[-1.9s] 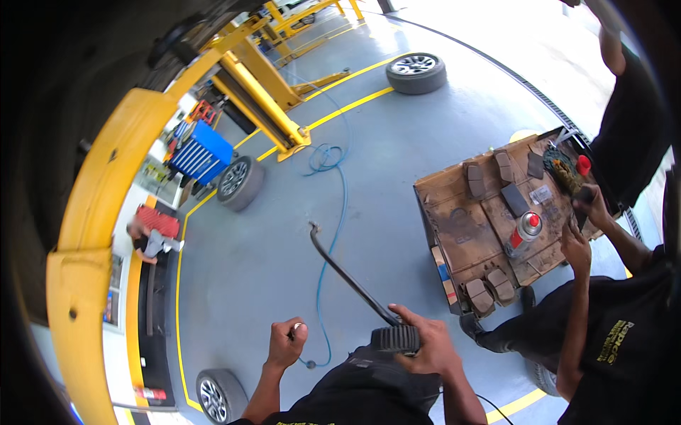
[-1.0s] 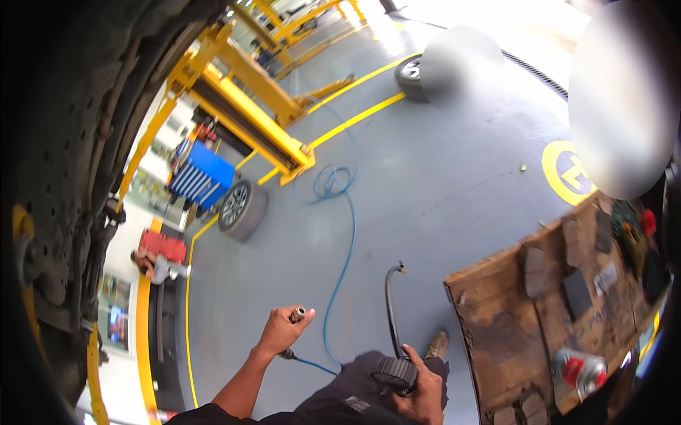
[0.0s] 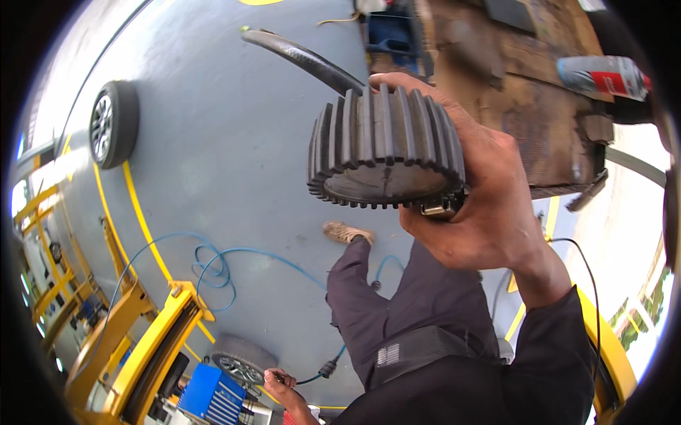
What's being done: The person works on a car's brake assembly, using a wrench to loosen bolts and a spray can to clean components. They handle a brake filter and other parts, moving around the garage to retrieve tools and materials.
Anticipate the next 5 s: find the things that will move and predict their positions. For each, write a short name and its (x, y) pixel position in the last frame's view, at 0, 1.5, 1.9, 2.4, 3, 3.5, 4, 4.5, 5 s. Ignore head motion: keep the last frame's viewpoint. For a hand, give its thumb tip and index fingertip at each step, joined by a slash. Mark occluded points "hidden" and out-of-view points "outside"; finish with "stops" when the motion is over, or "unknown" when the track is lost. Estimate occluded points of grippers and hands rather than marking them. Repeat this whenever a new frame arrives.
tire inflator gauge with black hose: (385, 149) (316, 273) (358, 255) (360, 241) (357, 238) (345, 253) (316, 321) (342, 329) (346, 343)
blue air hose with metal coupler: (281, 378) (278, 274) (342, 255) (344, 243) (342, 240) (323, 260) (290, 316) (316, 329) (322, 346)
brake pad with silver backing: hidden (367, 187) (391, 174) (404, 157) (388, 186) (359, 202) (463, 190) (562, 134) hidden
brown brake pad: hidden (385, 188) (385, 188) (385, 188) (384, 190) (356, 205) (481, 233) (566, 146) hidden
left hand: (261, 371)/(282, 376) (281, 259)/(295, 269) (343, 242)/(345, 252) (346, 231)/(347, 242) (345, 228)/(344, 240) (325, 247)/(329, 255) (295, 309)/(296, 316) (320, 321)/(321, 329) (321, 336)/(331, 341)
right hand: (428, 195)/(392, 96) (359, 225)/(359, 211) (391, 178)/(396, 166) (396, 165)/(408, 156) (388, 197)/(398, 181) (363, 214)/(365, 195) (421, 217)/(473, 170) (571, 157)/(570, 115) (557, 197)/(567, 146)

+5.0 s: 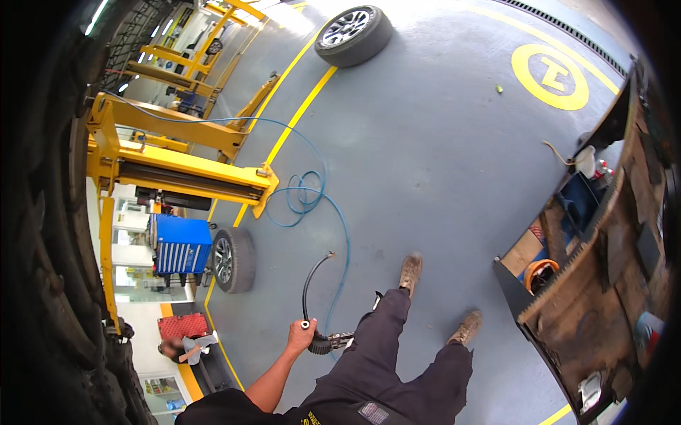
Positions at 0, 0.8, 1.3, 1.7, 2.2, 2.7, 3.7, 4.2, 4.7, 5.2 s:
tire inflator gauge with black hose: (319, 343) (275, 255) (272, 220) (267, 197) (245, 157) (252, 131) (267, 45) (255, 35) (198, 47) (177, 79)
blue air hose with metal coupler: (305, 324) (258, 238) (253, 213) (253, 199) (234, 163) (241, 145) (217, 38) (225, 25) (195, 44) (167, 81)
left hand: (314, 319)/(314, 329) (268, 233)/(269, 242) (260, 204)/(261, 215) (259, 193)/(260, 200) (240, 158)/(241, 160) (243, 142)/(247, 139) (262, 38)/(266, 38) (253, 28)/(255, 28) (191, 50)/(198, 47) (166, 79)/(168, 85)
right hand: (573, 385)/(605, 364) (330, 202)/(346, 196) (316, 141)/(326, 140) (292, 119)/(299, 120) (279, 91)/(284, 92) (191, 61)/(193, 62) (181, 105)/(187, 103) (178, 100)/(184, 98) (201, 49)/(195, 58) (179, 77)/(173, 84)

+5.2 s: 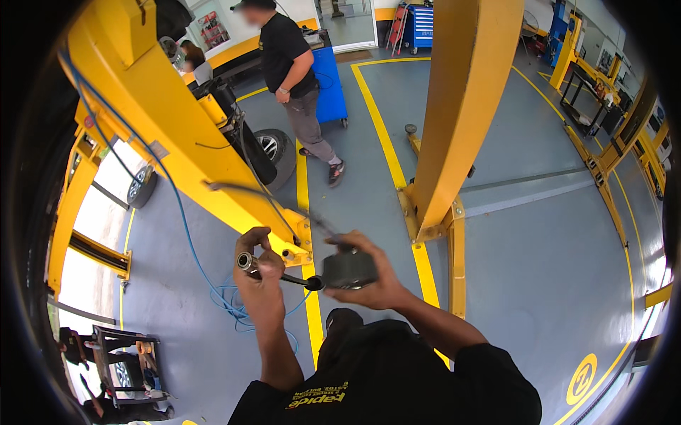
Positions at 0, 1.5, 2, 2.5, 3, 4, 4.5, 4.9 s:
tire inflator gauge with black hose: (349, 269) (405, 39) (429, 37) (451, 29) (480, 48) (514, 46) (502, 21) (498, 25)
blue air hose with metal coupler: (247, 262) (321, 23) (356, 15) (393, 10) (418, 6) (463, 9) stops
left hand: (252, 259)/(264, 241) (324, 23)/(325, 27) (357, 13)/(360, 19) (393, 9)/(394, 12) (417, 4)/(419, 7) (463, 8)/(464, 11) (465, 7)/(463, 7) (468, 7)/(470, 9)
right hand: (327, 294)/(328, 239) (399, 41)/(404, 40) (423, 38)/(429, 40) (447, 29)/(452, 31) (476, 47)/(481, 50) (511, 45)/(513, 48) (499, 20)/(501, 22) (496, 24)/(497, 26)

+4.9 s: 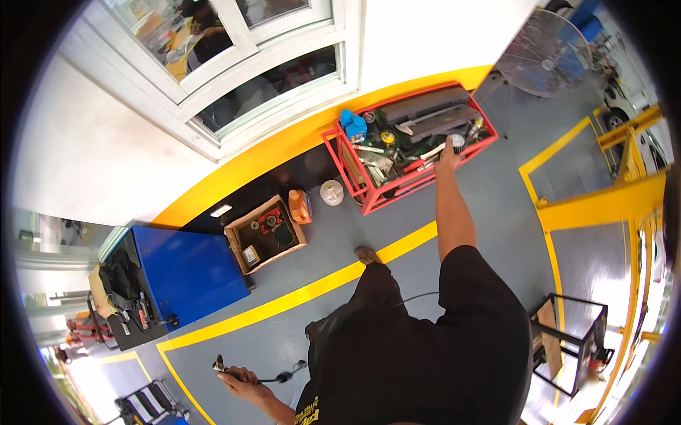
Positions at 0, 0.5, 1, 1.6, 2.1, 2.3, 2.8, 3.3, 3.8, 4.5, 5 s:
blue air hose with metal coupler: (219, 367) (234, 400) outside outside hidden hidden hidden hidden hidden outside outside
small chrome socket: hidden hidden (161, 386) outside outside outside outside outside outside outside hidden
left hand: (217, 372)/(232, 372) (231, 396)/(226, 391) outside outside unknown
right hand: (449, 135)/(450, 141) (385, 145)/(394, 139) (159, 381)/(155, 389) outside outside outside outside outside outside outside outside

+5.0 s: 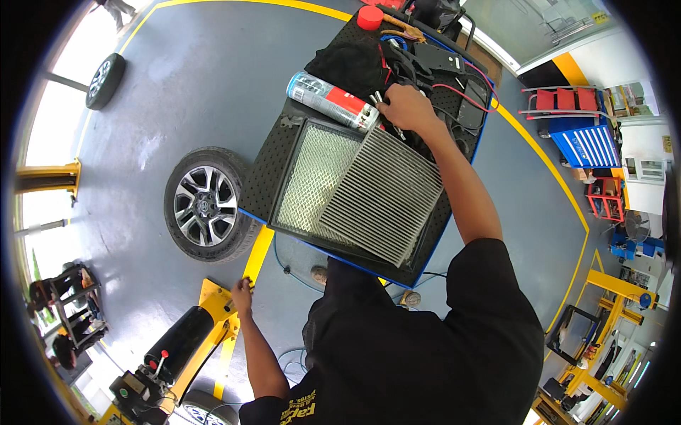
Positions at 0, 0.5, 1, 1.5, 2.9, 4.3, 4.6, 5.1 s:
ratchet wrench with teal-black handle: (381, 100) (397, 98) (415, 42) (420, 89) (441, 128) outside outside outside
left hand: (245, 278)/(247, 278) (321, 100)/(324, 84) (417, 60)/(412, 60) (406, 105)/(409, 100) (456, 173)/(420, 145) outside outside outside
right hand: (380, 109)/(391, 102) (404, 113)/(415, 114) (393, 123)/(401, 112) (417, 124)/(418, 117) (521, 121)/(506, 108) outside outside outside

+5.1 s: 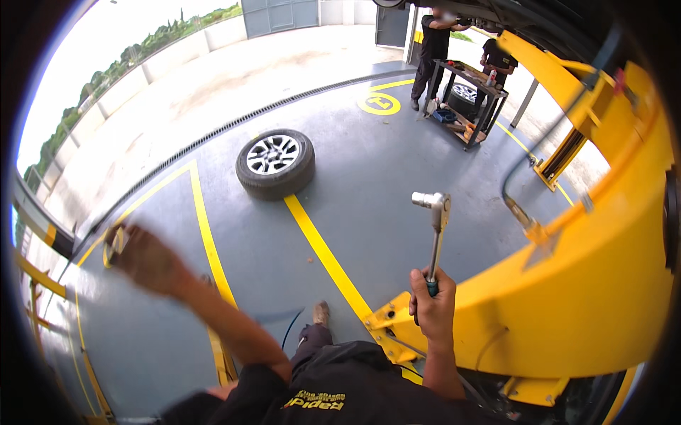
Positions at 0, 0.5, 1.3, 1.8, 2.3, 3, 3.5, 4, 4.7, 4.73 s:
ratchet wrench with teal-black handle: (437, 250) (336, 111) (322, 47) (349, 20) (381, 2) outside (390, 4) outside hidden hidden
small chrome socket: (422, 199) (326, 90) (320, 42) (355, 14) outside outside outside outside hidden hidden
left hand: (112, 264)/(106, 239) (192, 107)/(196, 99) (325, 38)/(318, 35) (352, 9)/(353, 12) outside outside outside outside stops
right hand: (413, 270)/(417, 285) (323, 125)/(327, 132) (319, 51)/(324, 58) (346, 24)/(349, 29) (380, 7)/(385, 10) (372, 0)/(373, 3) (391, 15)/(392, 15) outside outside outside

